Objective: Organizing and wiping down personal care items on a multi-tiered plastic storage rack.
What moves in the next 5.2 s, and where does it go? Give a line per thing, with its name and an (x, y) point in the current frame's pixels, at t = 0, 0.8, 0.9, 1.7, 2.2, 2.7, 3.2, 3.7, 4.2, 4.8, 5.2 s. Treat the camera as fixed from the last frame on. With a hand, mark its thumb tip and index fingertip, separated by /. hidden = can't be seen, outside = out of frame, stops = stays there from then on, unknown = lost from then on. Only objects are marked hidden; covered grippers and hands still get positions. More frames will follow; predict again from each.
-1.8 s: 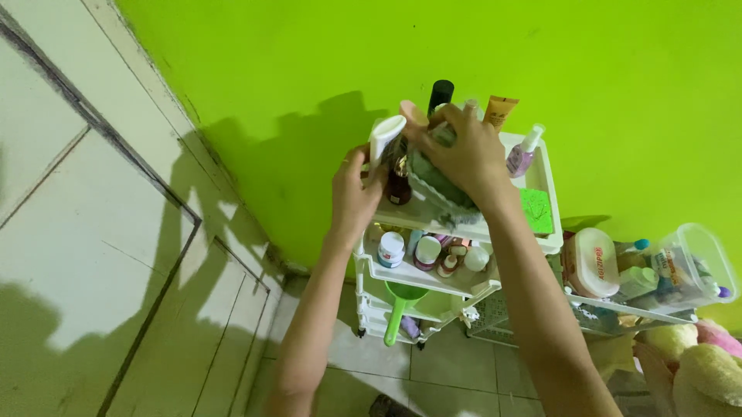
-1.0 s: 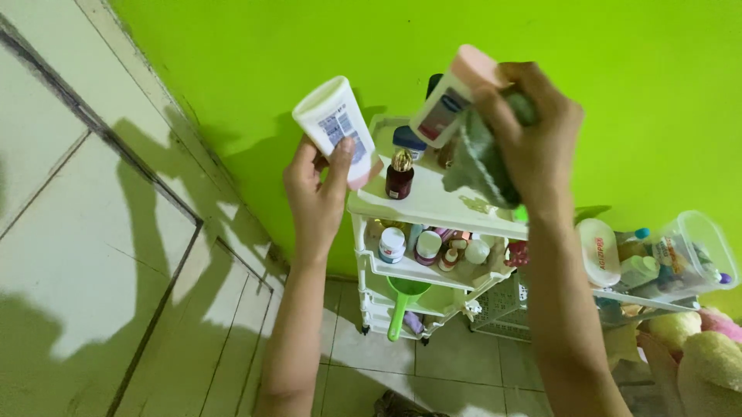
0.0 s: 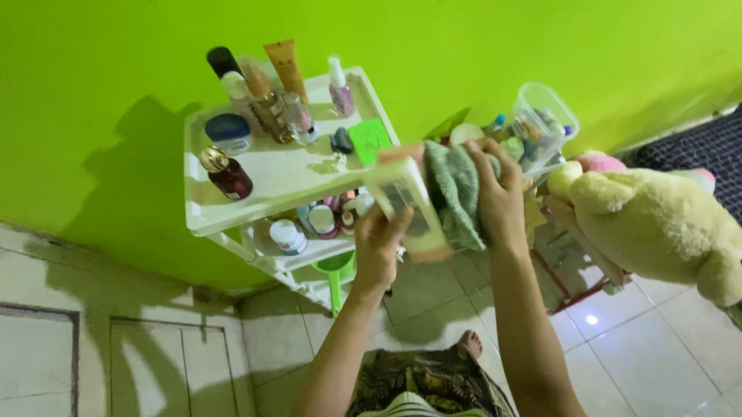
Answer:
green cleaning cloth: (457, 195) (454, 272) (465, 271) (454, 250) (446, 261) (445, 263) (443, 261) (440, 257) (440, 255) (445, 256) (451, 252)
white lotion bottle with printed label: (406, 206) (434, 216) (441, 221) (435, 221) (432, 236) (431, 238) (430, 235) (414, 222) (424, 204) (426, 207) (435, 193)
lotion bottle with peach-pink cap: (406, 160) (428, 186) (435, 192) (421, 203) (412, 192) (418, 192) (424, 188) stops
left hand: (414, 222)/(416, 210) (432, 221)/(428, 223) (441, 227)/(436, 230) (431, 223)/(429, 226) (412, 202)/(407, 197) (419, 202)/(416, 196) (419, 232)/(418, 233) (410, 228)/(407, 224) (420, 205)/(419, 196) (424, 216)/(419, 212) (436, 249)/(433, 246)
right hand: (461, 156)/(454, 159) (453, 249)/(454, 253) (463, 250)/(469, 242) (437, 237)/(434, 236) (434, 250)/(432, 245) (433, 252)/(432, 248) (431, 251)/(429, 244) (431, 242)/(431, 235) (432, 242)/(432, 236) (437, 242)/(436, 236) (444, 236)/(443, 231)

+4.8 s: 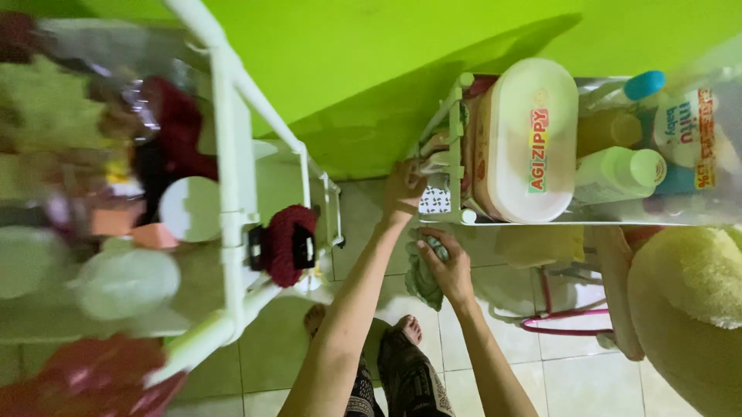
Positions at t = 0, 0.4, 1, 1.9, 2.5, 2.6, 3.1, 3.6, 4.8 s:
green cleaning cloth: (423, 276) (421, 331) hidden hidden hidden hidden hidden hidden outside
white lotion bottle with printed label: (434, 163) (448, 182) hidden hidden hidden hidden hidden hidden hidden
left hand: (425, 176)/(418, 164) (390, 315)/(391, 302) unknown
right hand: (421, 244)/(424, 230) (422, 291)/(428, 271) unknown

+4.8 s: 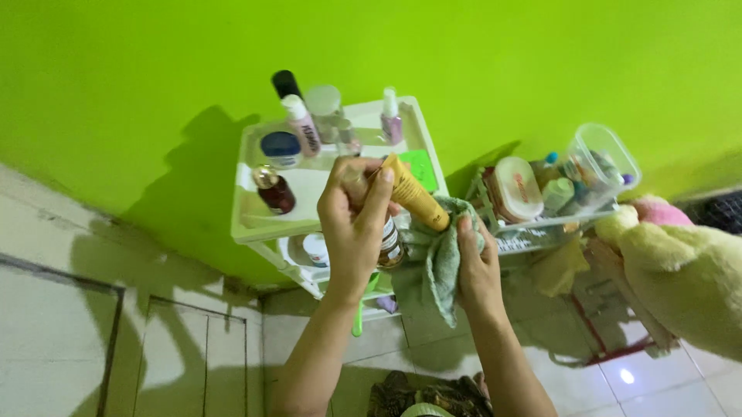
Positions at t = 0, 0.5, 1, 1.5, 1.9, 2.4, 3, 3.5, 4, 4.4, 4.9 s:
green cleaning cloth: (441, 255) (491, 313) (524, 314) (498, 267) (484, 260) (475, 268) (478, 271) (481, 263) (478, 264) (484, 268) (494, 280)
amber spray bottle: (386, 234) (470, 261) (506, 262) (481, 260) (462, 223) (461, 226) hidden hidden hidden hidden hidden
orange cosmetic tube: (415, 195) (488, 243) (512, 269) (502, 247) hidden hidden hidden hidden hidden (488, 236) (488, 236)
left hand: (388, 170)/(387, 172) (468, 225)/(468, 227) (516, 258)/(514, 257) (476, 248)/(476, 251) (462, 223)/(460, 216) (470, 226)/(468, 223) (466, 230)/(466, 224) (456, 245)/(458, 233) (446, 247)/(447, 241) (470, 271)/(470, 267) (495, 276)/(492, 265)
right hand: (467, 223)/(451, 216) (507, 270)/(496, 256) (511, 291)/(516, 272) (495, 246)/(497, 241) (478, 241)/(483, 233) (469, 248)/(472, 243) (466, 246)/(471, 240) (471, 243)/(475, 236) (476, 250)/(476, 243) (490, 262)/(490, 255) (513, 281)/(505, 270)

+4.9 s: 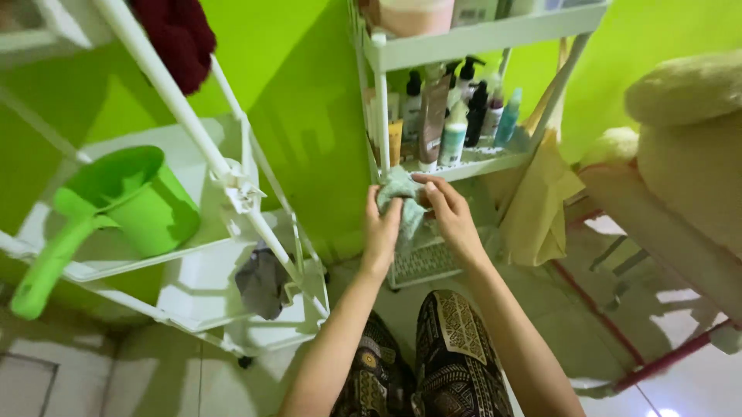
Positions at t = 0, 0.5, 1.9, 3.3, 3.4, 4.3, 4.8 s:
green cleaning cloth: (401, 203) (380, 182) (354, 200) (353, 207) (355, 207) (349, 226) (364, 216)
orange cosmetic tube: (394, 141) (394, 141) hidden (376, 177) (380, 172) (367, 143) (367, 143)
left hand: (401, 194)/(394, 180) (371, 163)/(370, 147) (358, 181)/(353, 174) (358, 185)/(353, 174) (358, 187)/(354, 176) (349, 207)/(348, 200) (351, 204)/(352, 200)
right hand: (429, 187)/(414, 178) (408, 160)/(407, 152) (388, 176)/(378, 162) (380, 196)/(384, 183) (386, 187)/(390, 174) (389, 199)/(395, 176) (382, 220)/(378, 210)

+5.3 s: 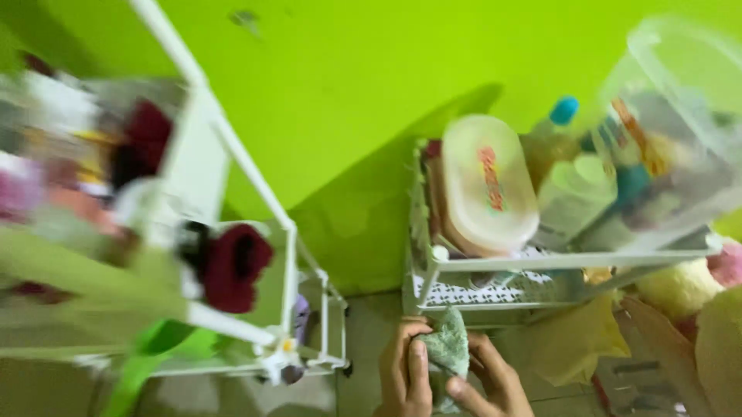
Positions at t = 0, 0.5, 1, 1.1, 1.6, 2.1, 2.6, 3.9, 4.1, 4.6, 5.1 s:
green cleaning cloth: (446, 353) hidden hidden hidden hidden hidden hidden hidden hidden outside (523, 408)
bright green square case: hidden hidden hidden hidden hidden hidden hidden hidden hidden (571, 373) (548, 328)
right hand: (452, 381)/(450, 338) (598, 330)/(537, 245) unknown

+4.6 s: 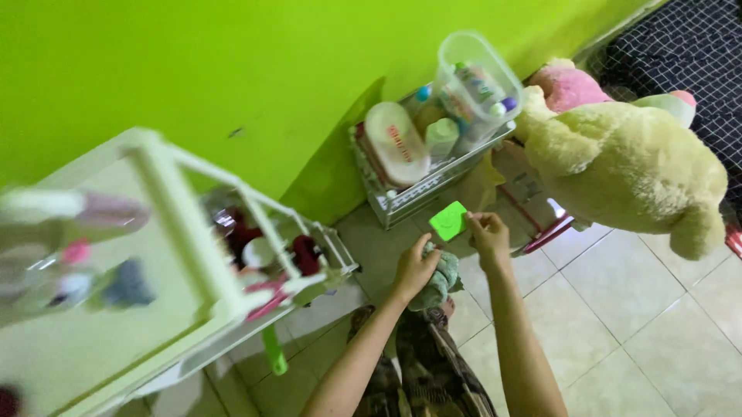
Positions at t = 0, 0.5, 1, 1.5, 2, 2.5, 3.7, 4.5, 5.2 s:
green cleaning cloth: (439, 279) (450, 240) (445, 235) (452, 236) (456, 237) (466, 221) (457, 241) outside outside
bright green square case: (449, 220) (453, 197) hidden hidden hidden (453, 170) stops
dark blue hair claw clip: (128, 285) (128, 285) (128, 285) (128, 285) (128, 285) (128, 285) (128, 285) (159, 280) (127, 260)
left hand: (438, 250)/(431, 235) (447, 216)/(434, 203) (445, 209)/(431, 200) (450, 209)/(449, 209) (463, 206)/(454, 206) (469, 188)/(467, 198) (443, 200)/(445, 209) (173, 403)/(208, 380) outside/(143, 416)
right hand: (466, 215)/(469, 218) (466, 193)/(470, 195) (459, 192)/(465, 194) (468, 200)/(464, 200) (469, 204)/(466, 194) (475, 193)/(477, 189) (457, 193)/(455, 186) (157, 300)/(153, 257) (68, 281)/(120, 227)

